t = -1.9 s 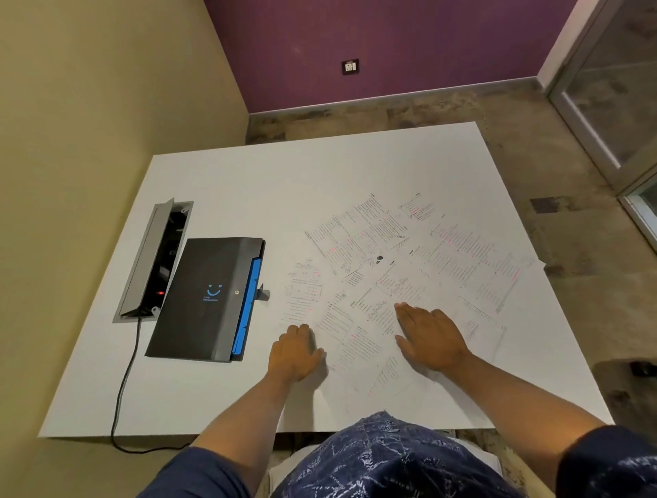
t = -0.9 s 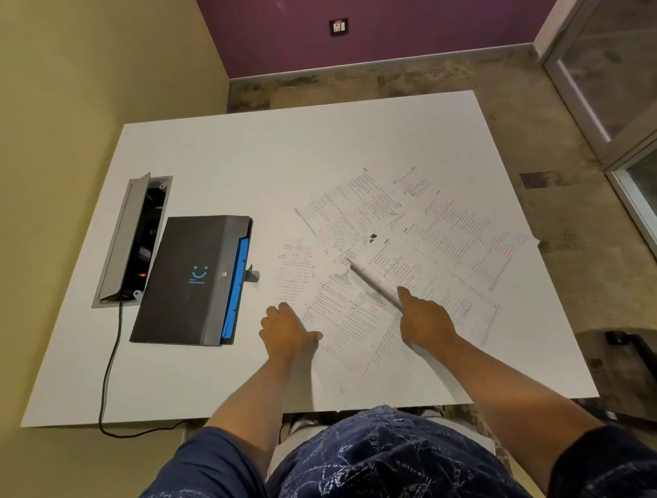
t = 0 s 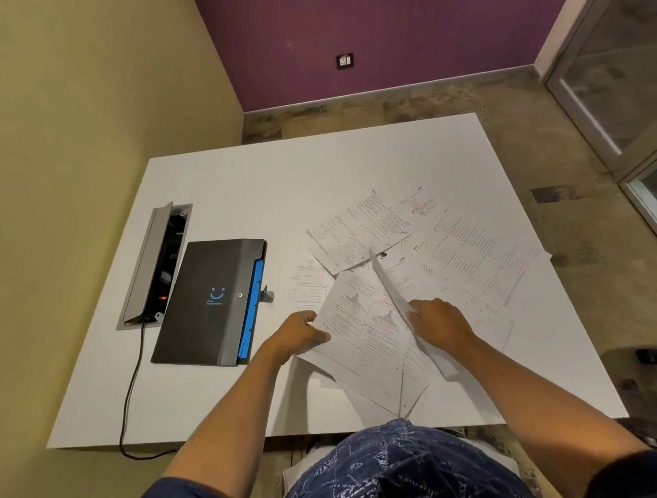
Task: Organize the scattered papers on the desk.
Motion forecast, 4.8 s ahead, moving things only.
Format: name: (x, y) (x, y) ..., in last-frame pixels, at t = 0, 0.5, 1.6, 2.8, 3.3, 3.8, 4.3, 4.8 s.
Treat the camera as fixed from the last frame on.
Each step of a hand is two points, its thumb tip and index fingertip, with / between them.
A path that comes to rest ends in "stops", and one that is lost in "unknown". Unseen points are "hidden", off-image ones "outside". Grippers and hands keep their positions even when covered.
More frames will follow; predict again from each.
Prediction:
printed paper sheet: (411, 308) (404, 302) (362, 286) (330, 326) (332, 316) (349, 307) (352, 300) (364, 297)
printed paper sheet: hidden (394, 401) (394, 401) (394, 401) (409, 362) (436, 396) (445, 326) hidden
left hand: (326, 341)/(329, 331) (334, 323)/(335, 323) (330, 298)/(336, 285) (299, 328)/(296, 321) (299, 321)/(299, 314) (315, 303)/(310, 298) (323, 304)/(319, 292) (339, 307)/(331, 289)
right hand: (414, 309)/(418, 318) (394, 292)/(395, 293) (351, 303)/(349, 288) (416, 346)/(453, 315) (420, 331)/(423, 321) (425, 302)/(421, 300) (419, 246)/(406, 240) (380, 299)/(383, 277)

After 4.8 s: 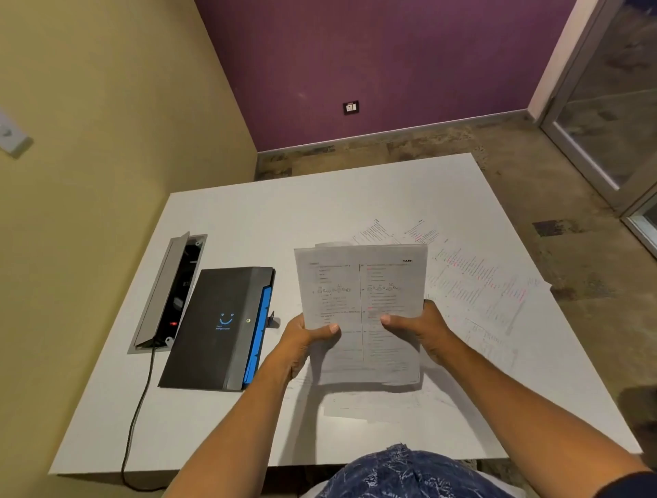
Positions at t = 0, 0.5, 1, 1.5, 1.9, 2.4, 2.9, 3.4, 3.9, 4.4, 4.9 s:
printed paper sheet: (362, 313) (366, 317) (371, 320) (357, 328) (355, 324) (353, 324) (332, 275) hidden hidden hidden hidden
printed paper sheet: (483, 285) (483, 285) (483, 285) (483, 285) (486, 276) (483, 270) (374, 305) (357, 316) (378, 318) (374, 315) (374, 313)
printed paper sheet: (483, 344) (483, 344) (483, 344) (483, 344) (483, 344) (483, 344) (483, 344) (483, 344) (483, 344) (463, 332) (466, 332)
left hand: (342, 331)/(335, 313) (349, 333)/(339, 309) (345, 322)/(345, 324) (331, 332)/(329, 328) (333, 326)/(330, 324) (331, 325)/(328, 318) (346, 316)/(353, 299) (343, 312)/(336, 289) (351, 337)/(341, 309) (344, 322)/(339, 318) (344, 320)/(341, 318)
right hand: (381, 323)/(384, 302) (394, 332)/(393, 304) (401, 339)/(398, 321) (476, 338)/(488, 309) (479, 323)/(489, 300) (484, 334)/(488, 324) (368, 334)/(352, 318) (391, 308)/(414, 291) (398, 332)/(400, 312) (480, 339)/(484, 320) (482, 350)/(506, 295)

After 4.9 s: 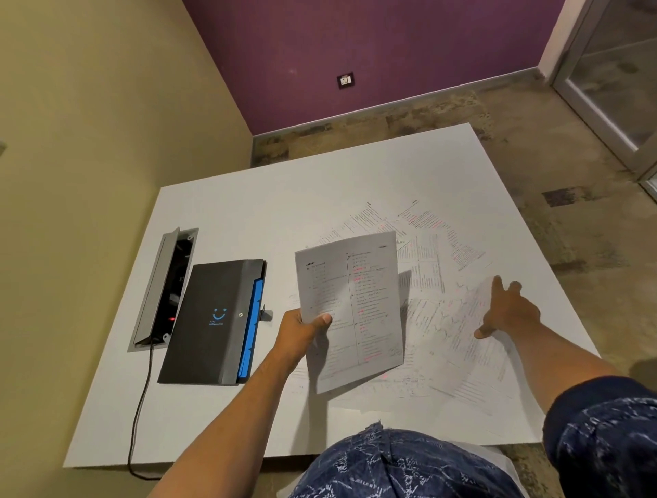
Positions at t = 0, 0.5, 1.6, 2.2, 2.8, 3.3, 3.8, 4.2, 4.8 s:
printed paper sheet: (351, 310) (350, 308) (340, 361) (307, 362) hidden hidden hidden hidden hidden
printed paper sheet: (452, 323) (453, 327) (418, 306) (353, 337) (310, 333) (305, 321) (302, 309) (309, 304) (306, 323)
printed sheet with black diagrams: (419, 262) (419, 262) (419, 262) (419, 262) (419, 262) (419, 262) (419, 262) (378, 258) (210, 265)
left hand: (329, 314)/(327, 311) (328, 312)/(326, 309) (322, 310)/(322, 309) (322, 297)/(325, 302) (321, 321)/(309, 301) (314, 306)/(311, 309) (301, 311)/(297, 311) (303, 311)/(298, 310) (306, 317)/(304, 311)
right hand: (477, 336)/(502, 278) (491, 316)/(506, 299) (482, 252)/(480, 246) (398, 287)/(407, 281) (362, 317)/(367, 290) (414, 296)/(429, 285) (415, 302)/(463, 286) (437, 292)/(440, 296) (385, 301)/(379, 293)

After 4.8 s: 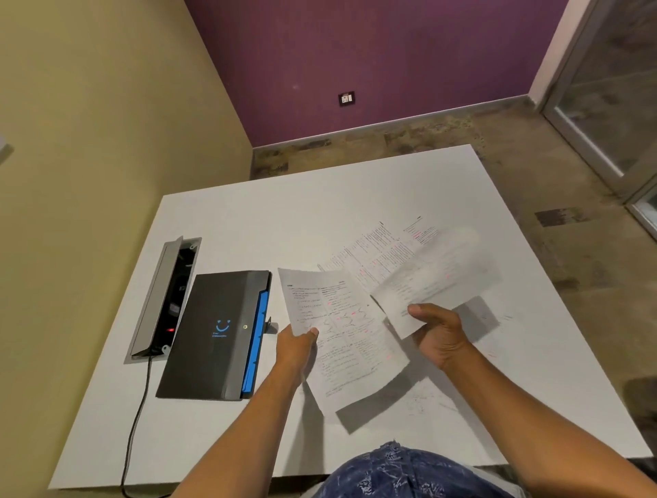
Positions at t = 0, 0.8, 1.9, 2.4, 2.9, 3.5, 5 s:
printed paper sheet: (341, 337) (277, 281) hidden hidden hidden hidden hidden
printed sheet with black diagrams: (431, 279) (344, 309) (372, 320) (397, 313) (417, 267) (409, 261) (447, 325)
printed paper sheet: (370, 257) (370, 257) (370, 257) (370, 257) (370, 257) (357, 234) (391, 286)
left hand: (317, 331)/(314, 325) (308, 294)/(305, 289) (353, 323)/(346, 298) (354, 338)/(350, 315) (338, 313)/(339, 312) (365, 316)/(352, 298) (407, 351)/(404, 337)
right hand: (405, 315)/(397, 308) (351, 347)/(352, 354) (394, 317)/(393, 282) (410, 337)/(412, 315) (439, 316)/(444, 302) (454, 327)/(458, 314) (417, 308)/(412, 291)

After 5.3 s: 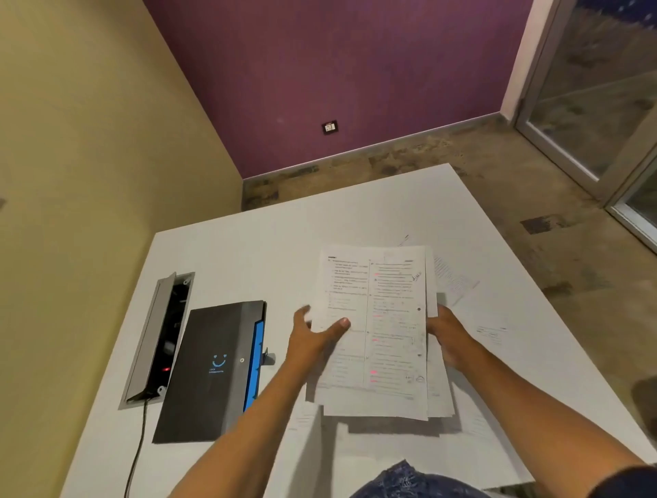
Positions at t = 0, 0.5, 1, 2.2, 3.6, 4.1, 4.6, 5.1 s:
printed paper sheet: (372, 331) (371, 340) (407, 327) (436, 337) hidden hidden hidden hidden
printed paper sheet: (375, 401) (375, 401) (364, 386) (347, 344) (390, 326) (389, 345) (418, 329) (421, 331)
printed paper sheet: (306, 343) (306, 343) (306, 343) (306, 343) (306, 343) (306, 343) (306, 343) (312, 373)
left hand: (349, 322)/(316, 310) (368, 349)/(358, 325) (344, 380)/(321, 382) (315, 378)/(317, 384) (362, 356)/(353, 337) (342, 377)/(342, 353) (320, 409)/(281, 408) (309, 381)/(306, 384)
right hand: (405, 327)/(399, 309) (404, 337)/(408, 312) (439, 326)/(444, 317) (466, 328)/(470, 317) (417, 334)/(411, 313) (409, 341)/(415, 326) (437, 332)/(440, 319) (437, 332)/(442, 320)

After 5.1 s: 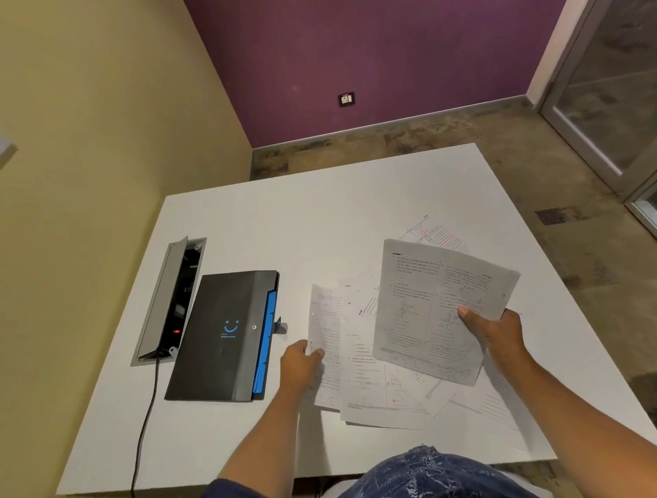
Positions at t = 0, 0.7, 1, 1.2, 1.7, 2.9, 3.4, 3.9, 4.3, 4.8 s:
printed paper sheet: (439, 310) (443, 314) (440, 314) (440, 316) (445, 322) (349, 282) (458, 379) hidden hidden hidden
printed paper sheet: (326, 344) (296, 290) (304, 282) (332, 292) (371, 327) (412, 356) (406, 364) (420, 331) (424, 304) (410, 302)
left hand: (322, 351)/(319, 354) (260, 309)/(263, 306) (272, 303)/(275, 298) (287, 295)/(290, 295) (310, 300)/(302, 308) (419, 303)/(421, 305) (415, 294)/(420, 299) (406, 290)/(424, 276) (361, 303)/(328, 267) (362, 306)/(358, 285)
right hand: (459, 312)/(464, 300) (464, 308)/(470, 301) (461, 306)/(466, 298) (458, 306)/(464, 296) (450, 303)/(455, 289) (416, 317)/(413, 319) (421, 304)/(413, 305) (412, 319)/(409, 307) (418, 302)/(413, 284) (419, 302)/(424, 277)

